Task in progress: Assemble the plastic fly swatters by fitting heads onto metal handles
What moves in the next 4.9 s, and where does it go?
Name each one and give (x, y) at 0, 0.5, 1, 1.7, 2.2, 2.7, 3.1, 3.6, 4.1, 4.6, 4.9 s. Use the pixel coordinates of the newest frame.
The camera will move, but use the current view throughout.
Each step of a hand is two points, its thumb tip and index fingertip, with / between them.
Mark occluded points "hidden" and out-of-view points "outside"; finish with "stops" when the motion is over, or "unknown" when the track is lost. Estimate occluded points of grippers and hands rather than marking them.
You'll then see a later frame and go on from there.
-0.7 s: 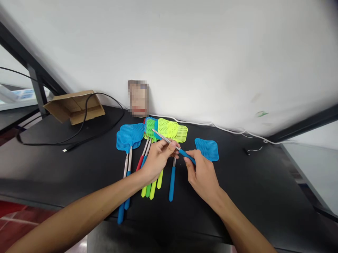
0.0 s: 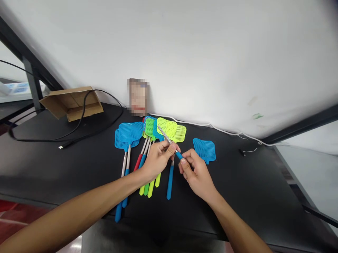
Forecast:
metal handle with blue grip: (176, 152) (174, 169) (175, 170) (177, 169) (171, 170) (180, 170) (172, 170) (169, 171) (169, 165) (169, 168) (170, 170)
blue swatter head: (205, 150) (205, 150) (205, 150) (205, 150) (205, 150) (205, 150) (205, 150) (205, 150) (204, 147) (204, 147) (211, 137)
left hand: (179, 144)/(180, 151) (189, 158)/(192, 165) (189, 159)/(187, 168) (191, 163)/(189, 172) (189, 158)/(186, 170) (192, 164)/(191, 173) (188, 157)/(187, 168) (186, 156)/(185, 167) (185, 151)/(186, 161) (185, 154)/(186, 163) (188, 157)/(187, 166)
right hand: (181, 159)/(182, 164) (205, 145)/(196, 144) (195, 148)/(191, 155) (211, 141)/(210, 148) (193, 150)/(188, 155) (216, 139)/(214, 147) (195, 148)/(191, 152) (192, 150)/(186, 143) (198, 149)/(214, 141) (201, 152)/(210, 147) (215, 139)/(214, 143)

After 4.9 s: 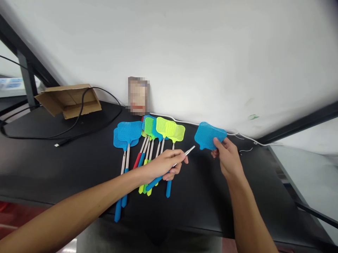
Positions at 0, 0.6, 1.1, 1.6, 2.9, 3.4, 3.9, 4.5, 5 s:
metal handle with blue grip: (170, 168) (171, 169) (171, 169) (171, 169) (170, 170) (169, 168) (170, 171) (171, 175) (171, 177)
blue swatter head: (210, 136) (207, 133) (208, 133) (208, 134) (211, 131) (208, 134) (209, 127) (210, 139) (210, 144)
left hand: (187, 156)/(187, 164) (187, 156)/(188, 165) (187, 157)/(188, 166) (187, 157)/(189, 166) (187, 155)/(190, 167) (188, 156)/(183, 170) (186, 155)/(186, 167) (190, 161)/(189, 172) (192, 165)/(185, 176)
right hand: (213, 138)/(212, 142) (212, 138)/(210, 139) (212, 138)/(211, 139) (213, 138)/(212, 139) (213, 140)/(215, 141) (209, 142)/(211, 144) (211, 140)/(195, 148) (200, 147)/(205, 160) unknown

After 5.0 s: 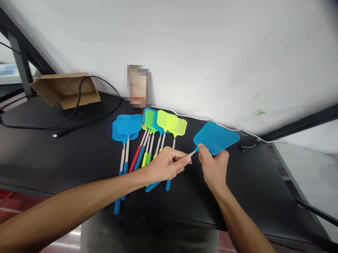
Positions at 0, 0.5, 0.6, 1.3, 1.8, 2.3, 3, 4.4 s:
metal handle with blue grip: (171, 171) (169, 170) (169, 170) (168, 168) (170, 168) (182, 169) (187, 171) (178, 168)
blue swatter head: (215, 137) (214, 132) (214, 132) (212, 127) (210, 129) (216, 124) (193, 130) (188, 129)
neon yellow swatter head: (167, 121) (167, 121) (167, 121) (167, 121) (167, 121) (167, 121) (167, 121) (163, 111)
telescopic metal rod: (163, 141) (163, 141) (163, 141) (163, 141) (163, 141) (163, 141) (163, 141) (160, 131)
left hand: (193, 159)/(186, 171) (191, 154)/(188, 166) (190, 151)/(191, 164) (189, 151)/(192, 164) (189, 152)/(192, 161) (191, 160)/(198, 163) (185, 157)/(189, 161) (160, 136)/(154, 144)

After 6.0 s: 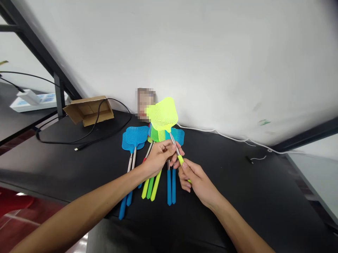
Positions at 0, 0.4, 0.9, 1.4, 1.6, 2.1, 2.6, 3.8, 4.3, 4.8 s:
neon yellow swatter head: (164, 115) (153, 116) (149, 113) (141, 113) (109, 95) (180, 126) (201, 143) (217, 143) (203, 151) (194, 157)
telescopic metal rod: (175, 145) (170, 145) (170, 145) (167, 144) (149, 129) (170, 171) (170, 172) (166, 168) (172, 160) (174, 165)
neon yellow handle grip: (184, 166) (181, 161) (182, 161) (183, 161) (194, 157) (204, 155) (205, 157) (199, 147) stops
left hand: (179, 145)/(182, 150) (174, 145)/(176, 149) (174, 145)/(176, 148) (165, 135)/(167, 139) (147, 122)/(149, 125) (179, 152)/(182, 148) (189, 156)/(187, 164) (185, 161)/(180, 170) (178, 148)/(181, 153) (178, 151)/(181, 143)
right hand: (183, 161)/(178, 170) (181, 164)/(177, 171) (184, 167)/(179, 167) (187, 168)/(182, 158) (193, 161)/(192, 155) (205, 157)/(206, 160) (204, 159)/(202, 155) (214, 144)/(213, 150) (203, 152)/(210, 163) (192, 157)/(199, 169)

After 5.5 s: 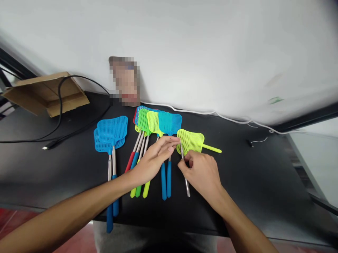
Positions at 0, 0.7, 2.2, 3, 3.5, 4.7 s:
telescopic metal rod: (185, 170) (174, 167) (178, 167) (181, 167) (182, 139) (170, 129)
neon yellow handle grip: (212, 148) (207, 147) (212, 150) (216, 153) (213, 152) (206, 165)
left hand: (175, 148)/(182, 142) (182, 169)/(192, 159) (181, 163)/(176, 163) (184, 156)/(177, 166) (180, 132)/(182, 142) (167, 126)/(172, 130)
right hand: (184, 160)/(188, 167) (207, 148)/(210, 151) (211, 152)/(216, 154) (213, 154)/(216, 157) (209, 155)/(208, 155) (201, 164)/(201, 162)

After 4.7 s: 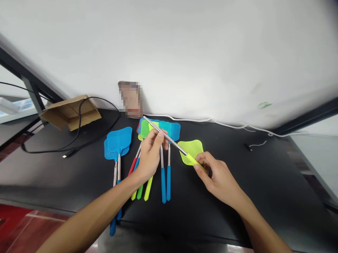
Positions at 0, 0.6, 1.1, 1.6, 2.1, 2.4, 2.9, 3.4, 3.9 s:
neon yellow swatter head: (191, 151) (191, 151) (191, 151) (191, 151) (191, 151) (191, 151) (188, 146) (186, 149) (183, 146)
telescopic metal rod: (165, 135) (169, 138) (172, 146) (172, 147) (173, 147) (176, 143) (181, 150) (182, 152) (188, 158)
neon yellow handle grip: (196, 164) (197, 162) (196, 165) (195, 167) (189, 166) (166, 180) (162, 188) (156, 191) (155, 188)
left hand: (163, 133)/(168, 135) (172, 137)/(176, 141) (183, 147)/(184, 152) (183, 150)/(184, 155) (184, 153)/(184, 157) (179, 145)/(177, 160) (185, 153)/(179, 163) (186, 154)/(184, 164) (189, 157)/(189, 171)
right hand: (197, 166)/(197, 165) (195, 165)/(194, 161) (195, 166)/(193, 163) (194, 169)/(192, 170) (191, 168)/(190, 175) (193, 164)/(191, 168) (183, 154)/(197, 149) (192, 149)/(197, 146) (196, 149)/(195, 157)

